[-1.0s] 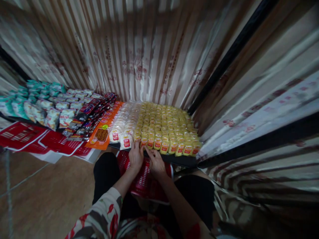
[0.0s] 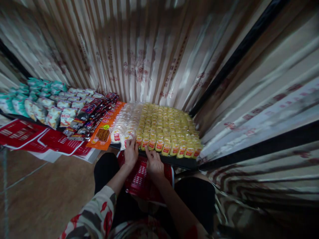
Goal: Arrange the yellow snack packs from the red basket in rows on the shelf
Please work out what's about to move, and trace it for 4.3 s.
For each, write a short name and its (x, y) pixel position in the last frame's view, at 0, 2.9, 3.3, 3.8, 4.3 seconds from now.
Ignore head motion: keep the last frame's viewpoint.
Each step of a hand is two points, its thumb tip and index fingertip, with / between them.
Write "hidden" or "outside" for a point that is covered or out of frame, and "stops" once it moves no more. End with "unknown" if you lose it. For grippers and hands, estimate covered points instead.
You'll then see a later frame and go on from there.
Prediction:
left hand: (136, 144)/(136, 137) (153, 180)/(151, 185) (149, 178)/(152, 176) (153, 172)/(151, 167) (152, 171)/(153, 167)

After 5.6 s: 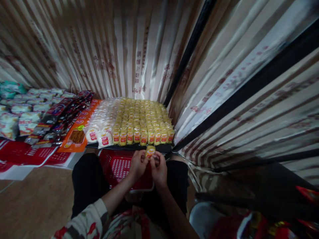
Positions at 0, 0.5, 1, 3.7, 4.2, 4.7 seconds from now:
yellow snack pack: (150, 152) (162, 143) (165, 141) stops
left hand: (146, 158)/(147, 153) (159, 149)/(159, 145) (162, 147)/(162, 143) unknown
right hand: (152, 157)/(153, 152) (161, 157)/(162, 149) (164, 154)/(164, 147) unknown

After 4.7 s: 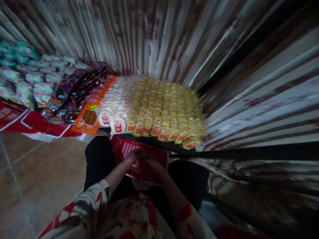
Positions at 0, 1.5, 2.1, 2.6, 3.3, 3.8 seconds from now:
yellow snack pack: hidden (143, 147) (147, 134) stops
left hand: (144, 155)/(143, 153) (139, 154)/(140, 148) (142, 141)/(143, 135) (141, 138)/(141, 139) (135, 136)/(134, 126) (135, 137)/(134, 127)
right hand: (142, 158)/(140, 157) (149, 154)/(151, 144) (150, 149)/(147, 139) (149, 147)/(143, 136) stops

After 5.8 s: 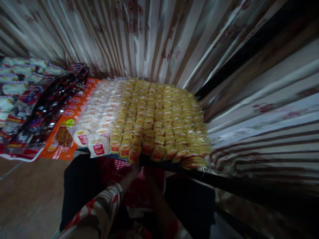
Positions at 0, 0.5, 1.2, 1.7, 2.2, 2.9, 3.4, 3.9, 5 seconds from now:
yellow snack pack: hidden hidden (145, 178) (143, 185) (143, 179) (144, 157) stops

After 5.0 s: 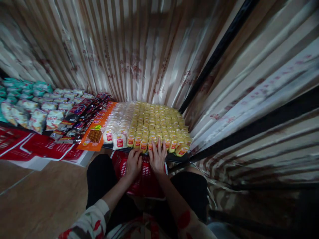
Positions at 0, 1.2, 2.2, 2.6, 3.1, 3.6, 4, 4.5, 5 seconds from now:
yellow snack pack: (181, 151) (181, 151) (183, 150) (183, 149) (184, 150) (184, 148) stops
left hand: (139, 156)/(143, 151) (147, 157)/(152, 149) (144, 158)/(152, 149) stops
right hand: (151, 151)/(152, 141) (160, 153)/(166, 144) (176, 155)/(176, 150) (178, 153)/(187, 149) (180, 154)/(185, 149) (180, 150)/(186, 148) (179, 152)/(189, 143) (177, 150)/(190, 144) (175, 157)/(184, 149)

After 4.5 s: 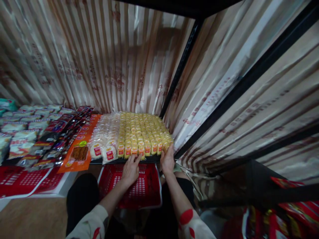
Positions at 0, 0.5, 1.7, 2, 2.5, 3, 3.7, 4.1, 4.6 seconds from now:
left hand: (135, 166)/(142, 155) (135, 167)/(142, 154) (130, 162)/(135, 156) (122, 161)/(122, 151) (124, 161)/(126, 153) (118, 166)/(122, 155) (109, 169)/(110, 158) (107, 159)/(106, 152) (110, 155)/(109, 150)
right hand: (164, 151)/(172, 144) (162, 158)/(169, 149) (140, 160)/(139, 150) (140, 159)/(138, 150) (132, 151)/(142, 143) (127, 149)/(139, 141) stops

